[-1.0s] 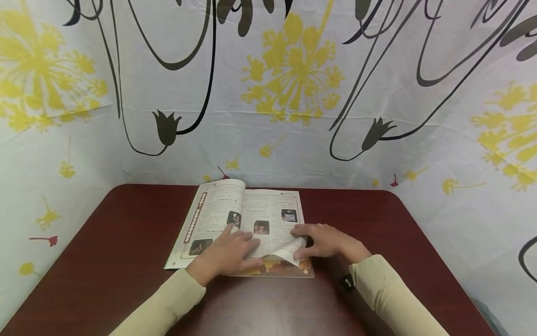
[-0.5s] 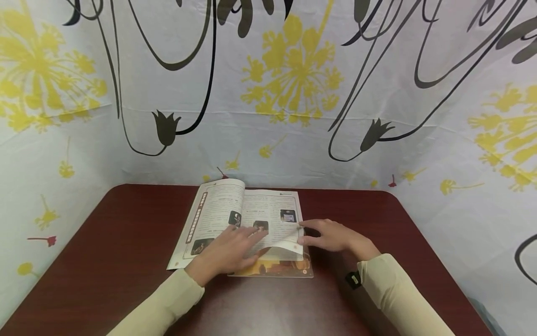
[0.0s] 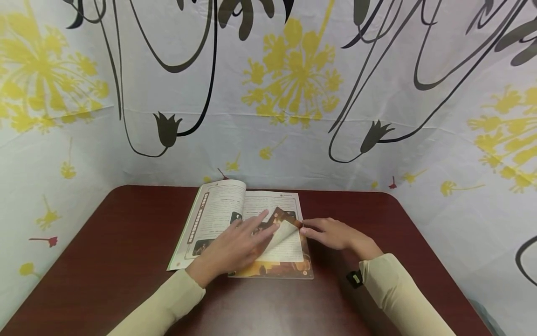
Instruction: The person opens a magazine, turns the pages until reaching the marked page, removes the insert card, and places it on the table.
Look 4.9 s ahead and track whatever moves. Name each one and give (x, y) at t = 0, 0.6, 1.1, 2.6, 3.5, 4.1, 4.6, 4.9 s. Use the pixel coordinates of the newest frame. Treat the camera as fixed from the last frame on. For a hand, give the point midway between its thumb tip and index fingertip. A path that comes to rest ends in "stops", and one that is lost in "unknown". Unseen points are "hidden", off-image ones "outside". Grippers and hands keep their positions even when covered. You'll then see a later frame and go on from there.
left hand: (275, 236) (269, 240) (262, 244) (251, 246) (245, 244) (242, 245) (244, 241) (250, 244)
right hand: (307, 226) (304, 234) (303, 254) stops

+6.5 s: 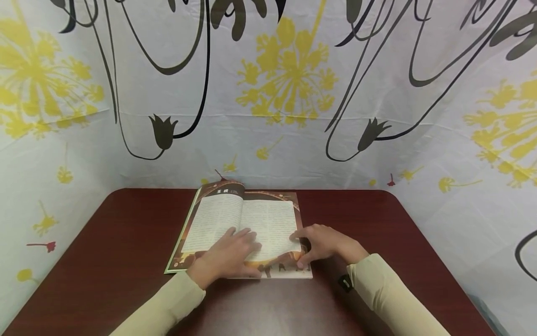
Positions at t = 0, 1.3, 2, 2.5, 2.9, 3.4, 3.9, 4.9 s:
left hand: (264, 263) (268, 241) (262, 241) (253, 246) (254, 242) (247, 248) (245, 250) (243, 244)
right hand: (299, 253) (305, 231) (302, 241) (302, 254) stops

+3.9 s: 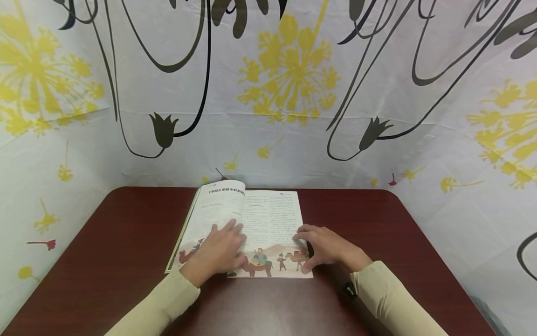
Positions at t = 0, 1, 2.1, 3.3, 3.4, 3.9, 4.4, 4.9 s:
left hand: (246, 249) (244, 243) (263, 247) (268, 261) (266, 260) (263, 248) (260, 233) (258, 239)
right hand: (302, 255) (302, 256) (301, 255) (300, 250) (300, 249) (307, 221) (307, 218) (300, 247)

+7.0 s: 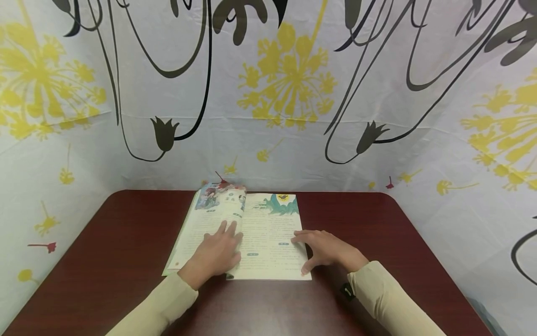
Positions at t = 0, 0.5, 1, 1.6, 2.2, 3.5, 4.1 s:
left hand: (244, 243) (242, 242) (243, 242) (251, 245) (264, 260) stops

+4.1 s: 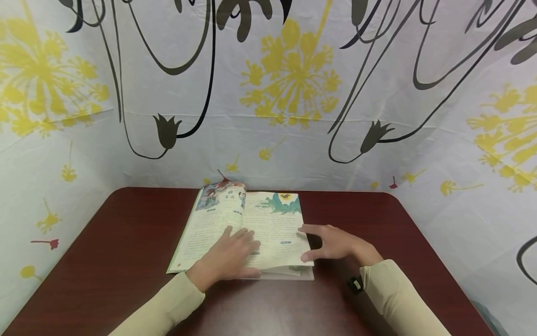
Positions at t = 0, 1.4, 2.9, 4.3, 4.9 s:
left hand: (264, 260) (266, 241) (247, 247) (244, 244) (244, 244)
right hand: (306, 244) (307, 244) (303, 256) stops

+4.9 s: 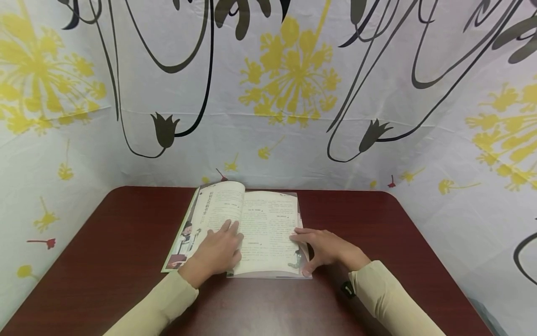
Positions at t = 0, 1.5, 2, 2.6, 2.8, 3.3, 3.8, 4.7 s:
left hand: (243, 243) (261, 260) (260, 257) (261, 250) (263, 245) (266, 237) (264, 236) (257, 243)
right hand: (302, 255) (297, 250) (297, 248) (302, 235) (304, 230) (308, 227) (305, 239) (302, 257)

